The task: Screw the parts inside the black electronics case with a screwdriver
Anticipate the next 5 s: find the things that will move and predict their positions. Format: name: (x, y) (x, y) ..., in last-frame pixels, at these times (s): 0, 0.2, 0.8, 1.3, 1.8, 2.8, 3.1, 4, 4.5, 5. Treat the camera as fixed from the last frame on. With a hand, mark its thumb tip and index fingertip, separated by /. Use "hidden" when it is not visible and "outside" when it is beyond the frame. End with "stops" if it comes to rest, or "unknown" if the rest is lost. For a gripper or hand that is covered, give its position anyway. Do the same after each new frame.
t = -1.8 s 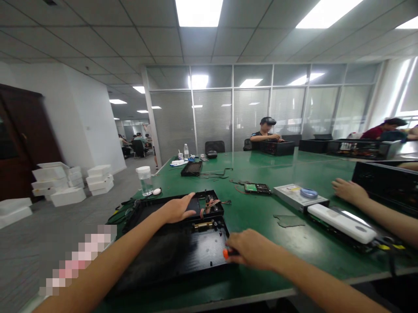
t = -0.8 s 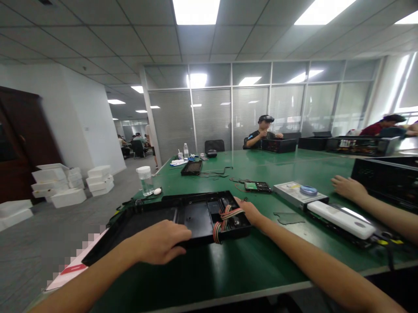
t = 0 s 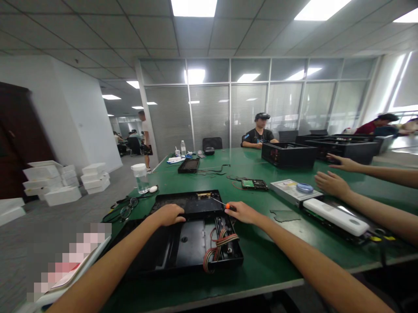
orange-handled screwdriver: (228, 207) (229, 210) (233, 200) (237, 197) (236, 198) (230, 196) (238, 204) (228, 202) (222, 200) (214, 192)
left hand: (185, 220)/(181, 218) (179, 222)/(179, 214) (189, 213)/(190, 215) (212, 215)/(214, 216) (211, 220)/(214, 220) (212, 219)/(214, 219) (213, 218)/(216, 217) (213, 216)/(216, 216) stops
right hand: (226, 212)/(228, 212) (230, 215)/(232, 216) (232, 204)/(237, 206) (235, 199)/(238, 204) (235, 201)/(238, 205) (237, 203)/(237, 197) (241, 188)/(240, 192) (237, 192)/(236, 195) (227, 192)/(229, 192) (213, 182)/(218, 184)

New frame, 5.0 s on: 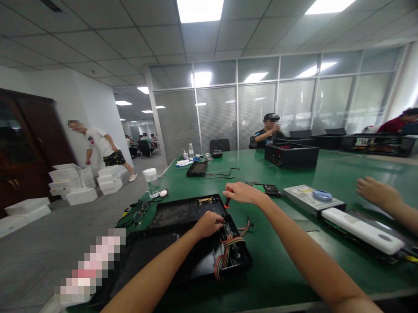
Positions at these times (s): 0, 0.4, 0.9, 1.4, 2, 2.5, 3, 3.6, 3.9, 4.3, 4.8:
orange-handled screwdriver: (226, 205) (227, 211) (228, 213) (226, 213) (238, 171) (245, 188) (264, 298) (241, 240) (248, 223) (255, 206) (245, 213)
black case panel with ribbon cable: (183, 255) (183, 255) (183, 255) (183, 255) (183, 255) (183, 255) (187, 264) (188, 239) (183, 214) (183, 222) (183, 222)
black case panel with small circuit board: (189, 211) (189, 211) (189, 211) (189, 211) (189, 211) (189, 211) (192, 214) (190, 203) (188, 243) (187, 255) (188, 258)
left hand: (223, 227)/(225, 228) (224, 228)/(225, 229) (225, 230)/(226, 231) (222, 231)/(224, 231) (224, 230)/(227, 231) (204, 239)/(205, 239) (198, 227)/(197, 225) (196, 223)/(197, 220) (194, 268)/(195, 264) (195, 274)/(192, 266) (198, 232)/(193, 226)
right hand: (225, 194)/(230, 196) (224, 198)/(231, 197) (224, 201)/(231, 200) (222, 205)/(227, 202) (250, 171)/(246, 175) (240, 197)/(243, 198) (260, 293)/(256, 296) (243, 243)/(240, 243) (232, 221)/(226, 217) (251, 209)/(251, 211) (239, 216)/(245, 223)

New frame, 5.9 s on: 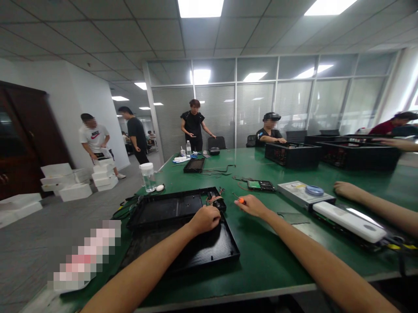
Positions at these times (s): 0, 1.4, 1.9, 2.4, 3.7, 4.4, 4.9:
orange-handled screwdriver: (241, 200) (239, 193) (236, 204) (236, 205) (227, 204) (238, 203) (239, 186)
left hand: (219, 220)/(220, 221) (221, 221)/(223, 224) (221, 221)/(224, 216) (221, 221)/(224, 219) (223, 222)/(224, 220) (221, 224)/(225, 219) (224, 226)/(225, 227)
right hand: (236, 203)/(243, 209) (245, 201)/(244, 196) (242, 190)/(243, 197) (241, 192)/(242, 198) (222, 197)/(232, 196) (244, 188)/(245, 198) (250, 189)/(248, 194)

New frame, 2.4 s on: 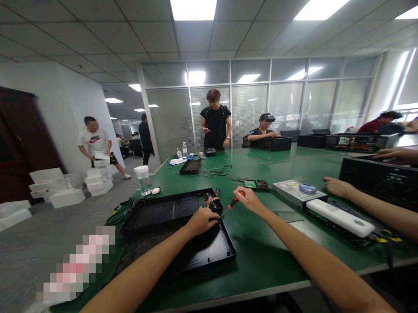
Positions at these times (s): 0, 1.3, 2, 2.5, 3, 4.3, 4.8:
orange-handled screwdriver: (231, 206) (221, 206) (232, 205) (233, 187) (238, 201) hidden (249, 199)
black case panel with ribbon cable: (173, 210) (173, 210) (173, 210) (173, 210) (173, 209) (173, 229) (177, 241)
black case panel with small circuit board: (181, 251) (181, 251) (181, 251) (181, 251) (181, 251) hidden (187, 205)
left hand: (217, 223)/(220, 220) (218, 223)/(219, 222) (216, 225)/(220, 220) (219, 228)/(220, 229) (205, 212)/(201, 210) (178, 260)/(179, 254) (177, 281)/(179, 271)
right hand: (235, 193)/(236, 199) (216, 199)/(226, 198) (238, 189)/(240, 199) (244, 190)/(242, 194) (230, 212)/(228, 212) unknown

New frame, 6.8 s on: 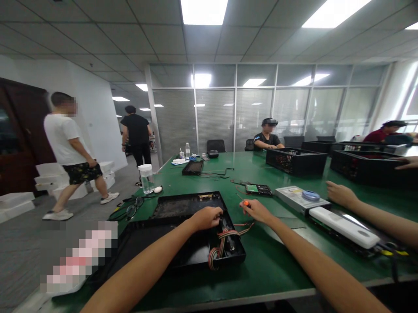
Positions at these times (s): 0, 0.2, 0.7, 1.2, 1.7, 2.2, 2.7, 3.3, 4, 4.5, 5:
orange-handled screwdriver: (246, 203) (246, 204) (243, 203) (244, 201) (240, 208) (239, 209) (225, 205) (226, 207) stops
right hand: (242, 205)/(244, 212) (241, 205)/(243, 211) (247, 210)/(247, 205) (251, 194)/(253, 198) (246, 201)/(248, 205) (244, 202)/(246, 206) (223, 196)/(225, 195) (227, 199)/(231, 200) (228, 199)/(233, 199) (226, 199)/(232, 199) (224, 200)/(230, 200)

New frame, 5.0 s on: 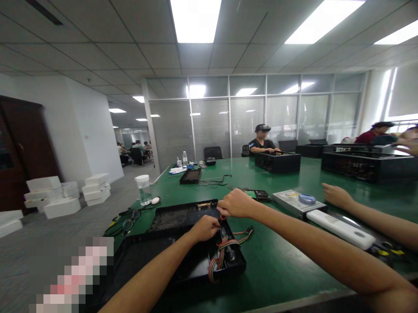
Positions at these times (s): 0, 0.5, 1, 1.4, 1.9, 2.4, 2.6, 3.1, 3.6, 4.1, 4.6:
orange-handled screwdriver: (223, 217) (219, 211) (223, 213) (240, 208) (248, 180) (249, 289) (257, 296) (238, 257) (231, 226) (231, 217) (235, 217)
black case panel with ribbon cable: (177, 259) (177, 259) (177, 259) (177, 259) (177, 259) (178, 264) (185, 265) (178, 249) (177, 216) stops
black case panel with small circuit board: (186, 216) (186, 216) (186, 216) (186, 216) (186, 216) (189, 216) (190, 215) (189, 210) (179, 255) (180, 259) (180, 259)
left hand: (216, 229)/(220, 231) (216, 230)/(219, 231) (215, 231)/(217, 233) (217, 229)/(221, 230) (194, 245)/(193, 244) (191, 228)/(183, 228) (192, 227)/(185, 230) (187, 223)/(192, 219) (173, 288)/(178, 284) (208, 239)/(212, 233) (224, 234)/(223, 234)
right hand: (220, 209)/(226, 209) (213, 202)/(218, 197) (221, 207)/(225, 202) (249, 197)/(249, 205) (251, 192)/(250, 193) (245, 278)/(243, 280) (253, 287)/(256, 290) (246, 258)/(242, 260) (230, 223)/(223, 214) (227, 221)/(234, 224) (230, 219)/(237, 224)

